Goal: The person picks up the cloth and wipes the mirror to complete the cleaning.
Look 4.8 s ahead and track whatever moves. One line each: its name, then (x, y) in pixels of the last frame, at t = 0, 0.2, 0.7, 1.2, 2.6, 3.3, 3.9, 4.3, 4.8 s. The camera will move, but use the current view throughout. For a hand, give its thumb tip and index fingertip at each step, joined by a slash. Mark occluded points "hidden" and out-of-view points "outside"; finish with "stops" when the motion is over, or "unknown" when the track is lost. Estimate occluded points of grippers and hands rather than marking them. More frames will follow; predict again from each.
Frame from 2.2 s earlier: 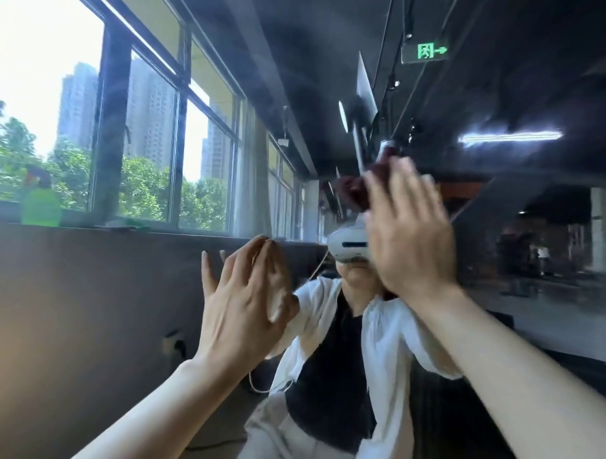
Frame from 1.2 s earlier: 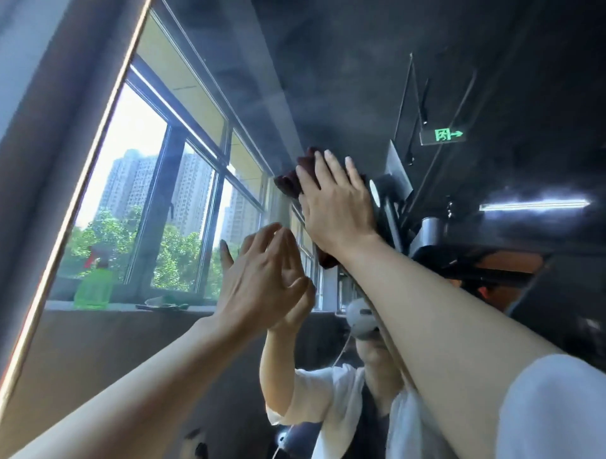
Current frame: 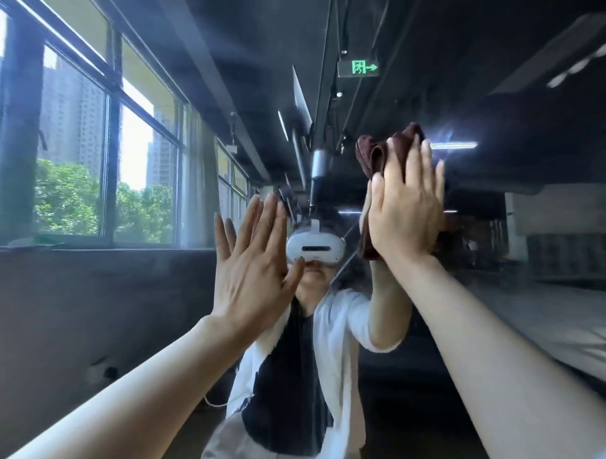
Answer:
dark maroon cloth: (388, 170) (332, 293) (312, 427) (351, 424) outside outside (106, 442) outside outside
left hand: (302, 253)/(279, 200) (309, 316)/(289, 265) outside/(273, 416) outside outside outside outside outside outside
right hand: (382, 174)/(394, 142) (338, 314)/(327, 282) (312, 458)/(294, 425) (353, 451)/(349, 412) outside outside (109, 451)/(99, 418) outside outside

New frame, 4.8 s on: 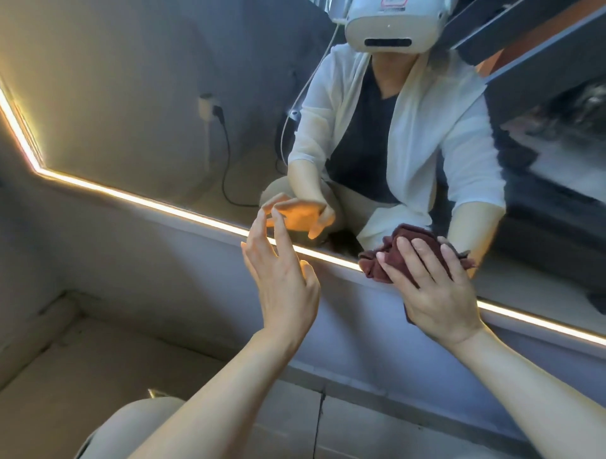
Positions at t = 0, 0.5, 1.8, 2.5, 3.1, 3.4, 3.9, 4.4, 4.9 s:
dark maroon cloth: (409, 254) (379, 46) outside outside (474, 77) (545, 153) (604, 238) (538, 287) (528, 296)
left hand: (295, 266)/(274, 210) (295, 180)/(286, 118) (598, 70)/outside (505, 180)/(521, 93) (393, 215)/(390, 140) (440, 252)/(452, 175) (387, 307)/(422, 241) (419, 321)/(459, 277) (428, 320)/(462, 269)
right hand: (408, 270)/(385, 243) (374, 61)/(356, 13) outside outside (444, 109)/(461, 51) (522, 175)/(532, 131) (566, 240)/outside (531, 305)/(517, 279) (510, 303)/(507, 276)

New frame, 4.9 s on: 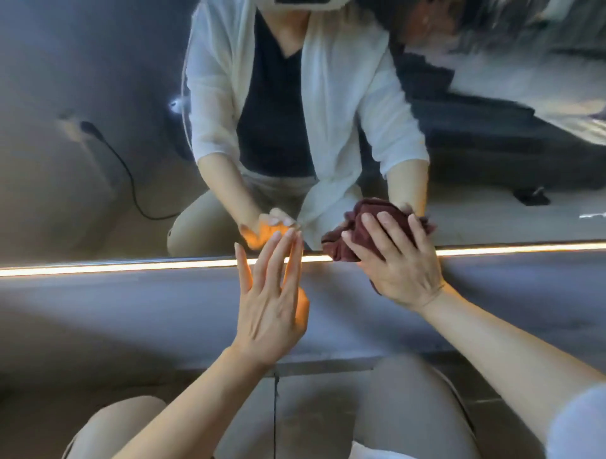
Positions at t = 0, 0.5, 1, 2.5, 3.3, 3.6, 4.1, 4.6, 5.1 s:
dark maroon cloth: (371, 232) (487, 212) outside outside hidden hidden hidden outside outside
left hand: (292, 286)/(294, 229) (322, 275)/(332, 207) (414, 60)/outside outside unknown
right hand: (362, 243)/(344, 219) (478, 233)/(466, 198) outside unknown

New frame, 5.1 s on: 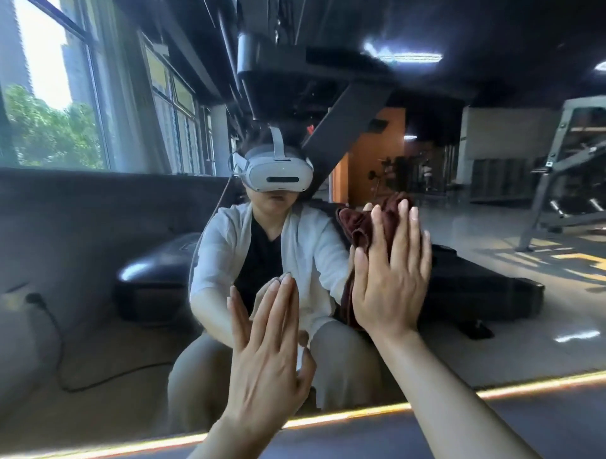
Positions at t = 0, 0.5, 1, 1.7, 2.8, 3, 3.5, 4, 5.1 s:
dark maroon cloth: (372, 237) (416, 352) (319, 362) (458, 368) (416, 149) (432, 142) (310, 68) (101, 119) (150, 59)
left hand: (302, 340)/(290, 282) (324, 410)/(306, 347) (262, 440)/(250, 371) (358, 442)/(347, 373) (342, 221)/(336, 162) (322, 202)/(319, 136) (237, 158)/(204, 88) (68, 173)/(13, 125) (111, 204)/(38, 141)
right hand: (365, 244)/(383, 206) (409, 364)/(419, 330) (295, 376)/(315, 338) (449, 375)/(462, 342) (406, 154)/(424, 112) (420, 152)/(420, 106) (299, 83)/(289, 28) (75, 140)/(53, 88) (147, 58)/(116, 18)

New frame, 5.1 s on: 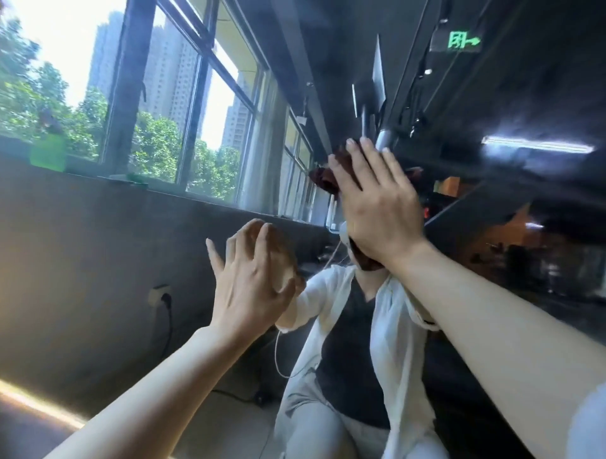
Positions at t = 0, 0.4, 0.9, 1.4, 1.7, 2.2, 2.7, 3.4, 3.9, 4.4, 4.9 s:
dark maroon cloth: (355, 185) (449, 176) outside outside outside outside outside outside outside outside outside
left hand: (296, 279)/(268, 227) (444, 252)/(424, 196) outside outside outside outside outside outside outside outside outside
right hand: (354, 185)/(342, 157) (446, 176)/(435, 145) outside outside outside outside outside outside outside outside outside

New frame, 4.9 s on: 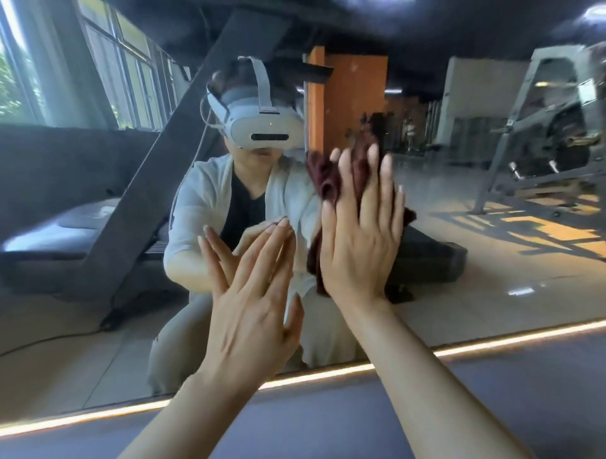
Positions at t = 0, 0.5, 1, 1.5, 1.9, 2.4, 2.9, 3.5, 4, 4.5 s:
dark maroon cloth: (343, 189) (327, 144) (319, 172) (216, 60) outside outside outside (69, 298) outside outside
left hand: (292, 291)/(288, 229) (264, 211)/(255, 154) (258, 205)/(249, 142) (160, 243)/(118, 170) outside outside outside (105, 300)/(51, 267) outside outside
right hand: (334, 203)/(353, 158) (307, 163)/(319, 110) (307, 188)/(308, 136) (169, 66)/outside outside outside (40, 199)/(5, 124) (39, 201)/outside (45, 199)/(15, 123) (243, 79)/(238, 3)

